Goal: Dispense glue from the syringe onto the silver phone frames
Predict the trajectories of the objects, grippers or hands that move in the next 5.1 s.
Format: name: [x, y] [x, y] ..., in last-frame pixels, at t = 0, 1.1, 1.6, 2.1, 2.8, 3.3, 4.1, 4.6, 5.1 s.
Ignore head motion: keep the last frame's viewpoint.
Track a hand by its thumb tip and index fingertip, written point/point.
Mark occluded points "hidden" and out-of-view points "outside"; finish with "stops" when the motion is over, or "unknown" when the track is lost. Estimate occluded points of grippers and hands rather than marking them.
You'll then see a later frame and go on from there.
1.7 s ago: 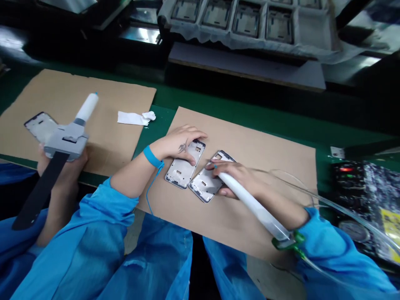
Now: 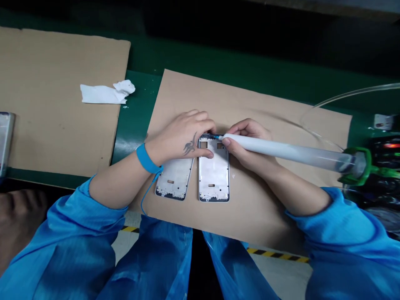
white glue syringe with green cap and hose: [291, 152] [294, 151] [297, 151] [298, 151] [301, 149] [303, 148] [300, 148] [299, 147] [297, 149]

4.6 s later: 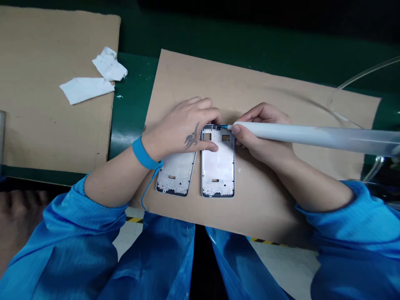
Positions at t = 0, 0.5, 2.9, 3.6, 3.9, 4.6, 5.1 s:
white glue syringe with green cap and hose: [319, 137] [316, 138] [284, 143] [296, 130] [288, 130] [286, 129] [281, 127]
silver phone frame: [218, 161] [218, 161] [369, 10] [369, 10] [369, 10] [369, 10] hidden
silver phone frame: [177, 164] [177, 164] [185, 153] [211, 159] stops
left hand: [224, 155]/[217, 129] [224, 155]/[217, 129] [191, 140]/[185, 119] [208, 145]/[196, 126] [208, 144]/[198, 126] [209, 145]/[199, 127] [209, 144]/[201, 126]
right hand: [224, 127]/[241, 126] [219, 133]/[235, 125] [227, 121]/[214, 109] [207, 125]/[221, 122] [207, 126]/[219, 122] [204, 128]/[220, 124] [212, 129]/[222, 124]

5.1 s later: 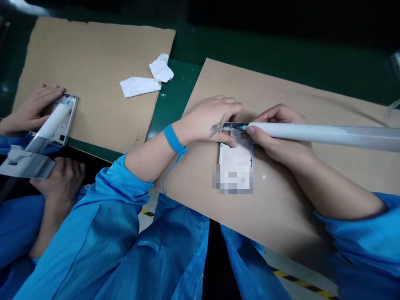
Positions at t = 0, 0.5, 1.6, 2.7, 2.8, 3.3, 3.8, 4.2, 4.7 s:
white glue syringe with green cap and hose: [328, 135] [328, 133] [325, 129] [338, 130] stops
left hand: [238, 144]/[233, 126] [240, 143]/[233, 126] [241, 144]/[234, 127] [243, 147]/[232, 125] stops

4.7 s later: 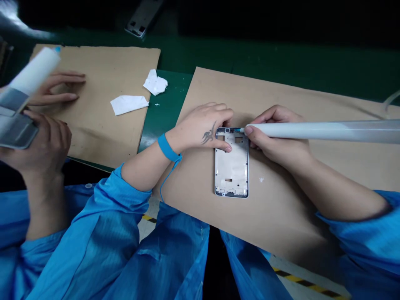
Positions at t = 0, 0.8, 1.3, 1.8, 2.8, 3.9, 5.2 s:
white glue syringe with green cap and hose: [326, 131] [325, 133] [326, 133] [312, 133] [289, 134] [229, 50] [256, 149]
silver phone frame: [232, 163] [231, 162] [231, 162] [226, 135] outside stops
silver phone frame: [144, 16] [144, 16] [144, 16] [144, 16] [144, 16] outside [291, 173]
left hand: [240, 152]/[226, 130] [240, 154]/[226, 130] [240, 153]/[225, 131] [216, 103]/[216, 95] [226, 134]/[209, 91] [223, 126]/[215, 86] [243, 122]/[234, 97]

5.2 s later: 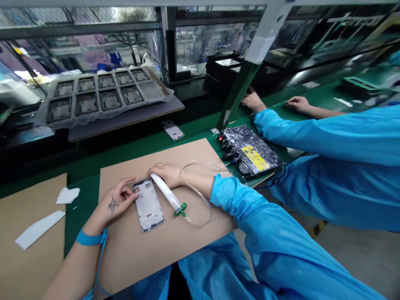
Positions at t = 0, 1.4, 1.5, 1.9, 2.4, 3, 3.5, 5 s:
white glue syringe with green cap and hose: [167, 193] [181, 174] [178, 179] [174, 180] [172, 182] [171, 180] stops
silver phone frame: [148, 205] [131, 214] [131, 214] [135, 212] [136, 212] [134, 208] [135, 207] [135, 211]
left hand: [140, 190]/[135, 179] [151, 204]/[148, 190] [153, 204]/[149, 190] [156, 202]/[149, 192] [158, 203]/[150, 195] [155, 200]/[149, 194] [155, 199]/[149, 194] [157, 203]/[149, 195]
right hand: [154, 184]/[148, 177] [153, 188]/[160, 183] [152, 194]/[156, 186] [148, 195]/[155, 188] [147, 197]/[154, 189] [146, 196]/[154, 188] [147, 197]/[155, 189] [146, 197]/[157, 189]

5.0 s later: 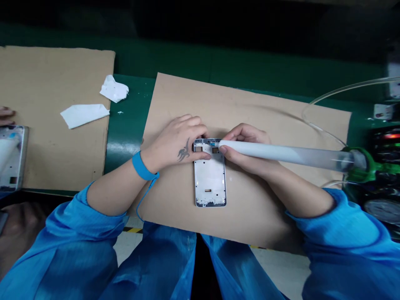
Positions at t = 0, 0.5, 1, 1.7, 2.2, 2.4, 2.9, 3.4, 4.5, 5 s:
white glue syringe with green cap and hose: [291, 155] [293, 154] [294, 154] [293, 153] [286, 154] [290, 153] [288, 151] [274, 187] [247, 168] [142, 89]
silver phone frame: [210, 173] [210, 172] [210, 172] [210, 173] [210, 173] [210, 174] [209, 174] [209, 177] [287, 45] [287, 45]
left hand: [214, 161]/[205, 142] [215, 162]/[206, 142] [216, 162]/[205, 142] [217, 162]/[206, 142] [215, 161]/[206, 142] [215, 163]/[205, 142] [215, 162]/[205, 143] [196, 122]/[192, 111] [201, 145]/[189, 103] [201, 144]/[195, 111]
right hand: [213, 149]/[226, 145] [214, 148]/[228, 144] [214, 148]/[228, 143] [214, 145]/[228, 140] [214, 147]/[223, 140] [213, 144]/[226, 141] [213, 142]/[226, 140] [224, 171]/[218, 146] [210, 143]/[211, 124] [121, 79]/[108, 59]

